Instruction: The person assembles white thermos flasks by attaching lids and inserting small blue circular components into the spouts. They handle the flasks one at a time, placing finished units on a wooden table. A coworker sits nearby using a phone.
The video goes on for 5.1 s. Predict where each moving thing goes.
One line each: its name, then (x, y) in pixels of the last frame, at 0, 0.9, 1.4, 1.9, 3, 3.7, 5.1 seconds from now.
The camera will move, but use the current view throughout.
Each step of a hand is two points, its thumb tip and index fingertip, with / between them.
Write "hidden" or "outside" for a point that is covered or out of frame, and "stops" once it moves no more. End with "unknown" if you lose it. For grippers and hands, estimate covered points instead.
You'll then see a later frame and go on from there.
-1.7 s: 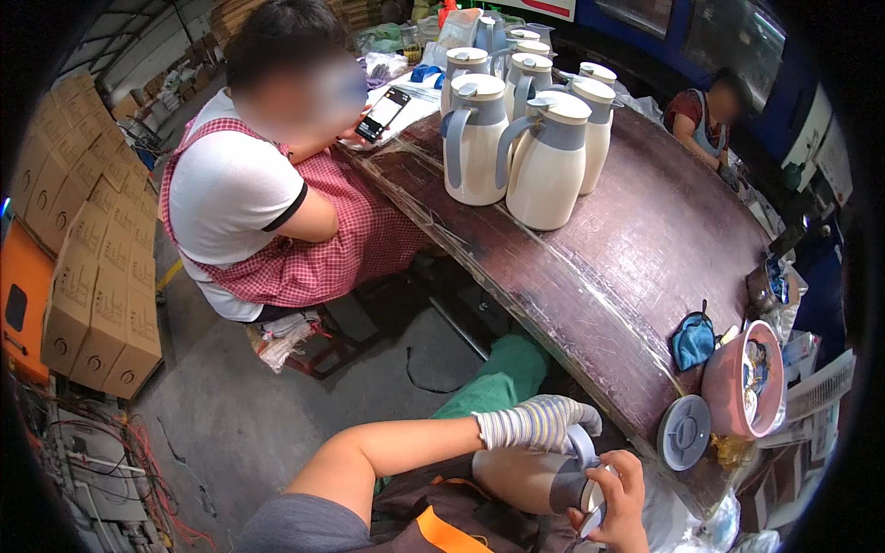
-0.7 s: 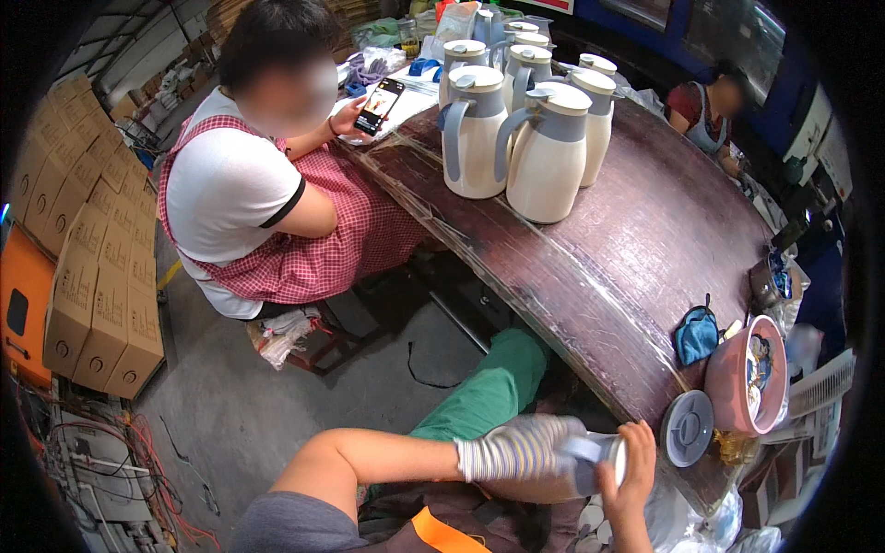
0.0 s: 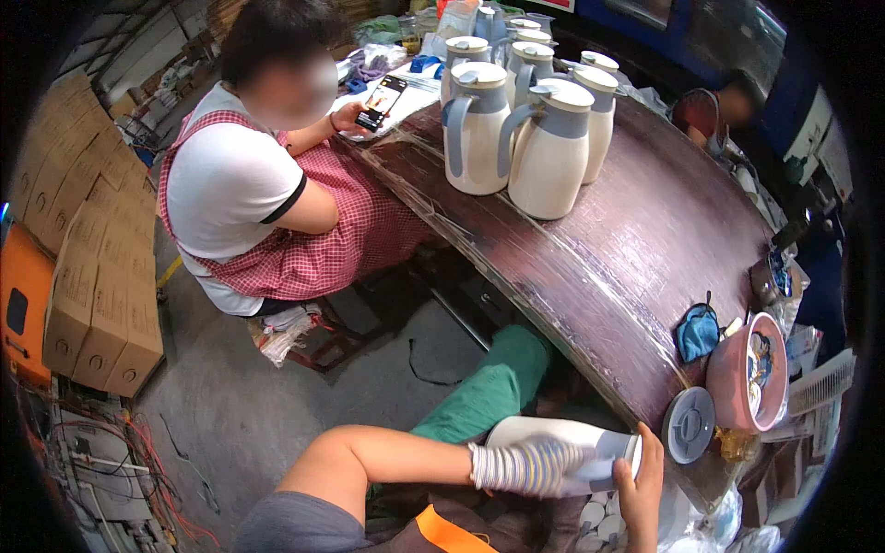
white thermos flask with grey handle: (556, 445) (563, 439) (576, 430) (574, 429) (566, 431) (567, 410) (529, 452)
white flask lid with grey lever: (632, 458) (634, 428) (631, 381) (629, 380) (624, 371) (610, 354) (597, 396)
round blue and white tag with gold string: hidden hidden hidden (750, 362) (568, 389) hidden (580, 464)
left hand: (585, 485)/(604, 457) (588, 489)/(598, 465) (593, 450)/(591, 447) (591, 438)/(587, 444) (568, 387)/(570, 383) (574, 433)/(597, 416) (561, 417)/(555, 394)
right hand: (617, 465)/(644, 431) (639, 459)/(662, 415) (772, 395)/(768, 396) (755, 365)/(758, 355) (628, 446)/(618, 440) (584, 444)/(611, 412) (569, 483)/(579, 480)

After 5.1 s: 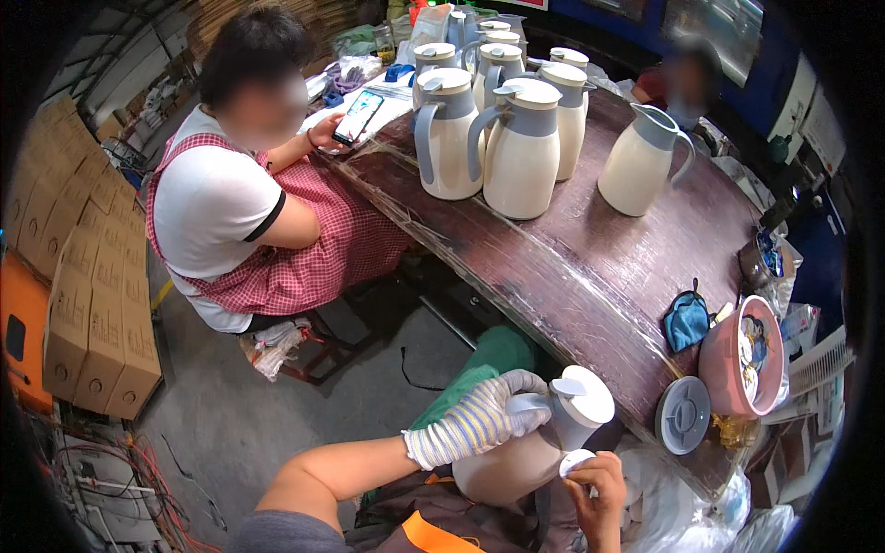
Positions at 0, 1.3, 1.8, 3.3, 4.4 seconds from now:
white thermos flask with grey handle: (523, 453) (524, 455) (528, 458) (501, 169) (501, 169)
white flask lid with grey lever: (586, 395) (587, 402) (588, 418) (503, 103) (503, 103)
round blue and white tag with gold string: (575, 463) (583, 478) (580, 485) hidden hidden
left hand: (551, 417)/(546, 395) (550, 419)/(550, 390) (542, 435)/(555, 405) (486, 143)/(464, 126) (531, 262)/(524, 260)
right hand: (565, 483)/(575, 479) (573, 493)/(581, 487) (578, 496)/(581, 491) (594, 440)/(593, 433) (669, 181)/(685, 180)

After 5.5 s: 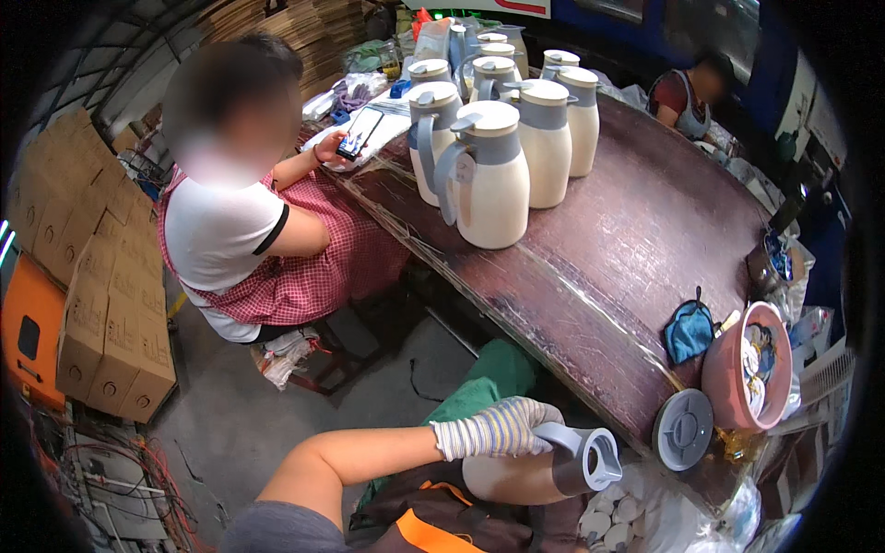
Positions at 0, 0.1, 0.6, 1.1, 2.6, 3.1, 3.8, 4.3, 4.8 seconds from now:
white thermos flask with grey handle: (536, 469) (538, 469) (553, 471) (550, 470) (509, 477) (502, 480) (487, 482) (495, 465) (508, 466)
white flask lid with grey lever: hidden hidden hidden hidden (577, 485) (553, 499) (564, 507) (581, 473) (590, 456)
left hand: (547, 454)/(560, 437) (547, 452)/(558, 435) (560, 451)/(566, 437) (553, 448)/(561, 433) (527, 465)/(550, 445) (560, 437)/(570, 424) (521, 455)/(553, 445) (525, 447)/(552, 424) (536, 462)/(553, 434)
right hand: (582, 521)/(593, 518) (576, 519)/(586, 516) (594, 489)/(598, 485) (580, 491)/(578, 490) (549, 508)/(583, 453) (536, 523)/(547, 472) (534, 544)/(554, 487) (549, 497)/(582, 440) (561, 473)/(593, 428)

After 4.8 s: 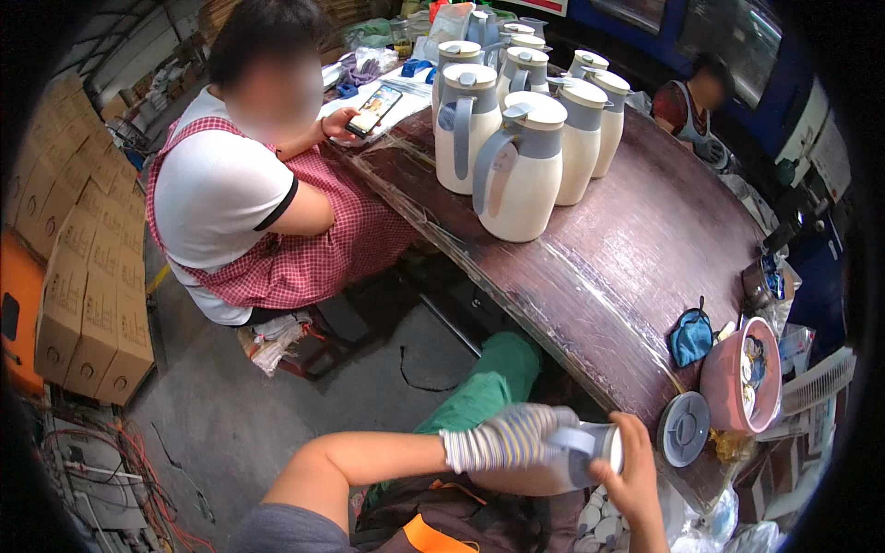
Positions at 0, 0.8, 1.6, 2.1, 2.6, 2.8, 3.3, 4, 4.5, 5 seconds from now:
white thermos flask with grey handle: (539, 465) (546, 453) (566, 438) (583, 427) (582, 428) (583, 426) (591, 456) stops
white flask lid with grey lever: (614, 453) (605, 447) (615, 400) (624, 381) (625, 384) (622, 381) (646, 412) stops
round blue and white tag with gold string: hidden hidden hidden hidden hidden hidden (794, 408) (593, 439) (601, 441) (610, 443)
left hand: (559, 460)/(573, 432) (570, 514)/(571, 509) (586, 455)/(593, 455) (605, 440)/(598, 453) (606, 442)/(600, 450) (606, 438)/(601, 447) (609, 432)/(610, 439) (598, 433)/(596, 430) (599, 450)/(614, 436) (595, 459)/(616, 442)
right hand: (590, 470)/(614, 426) (582, 463)/(600, 418) (668, 455)/(676, 447) (738, 419)/(739, 418) (734, 359)/(740, 353) (735, 356)/(739, 356) (777, 384)/(774, 378) (610, 473)/(612, 472) (612, 466)/(635, 441) (603, 460)/(635, 431)

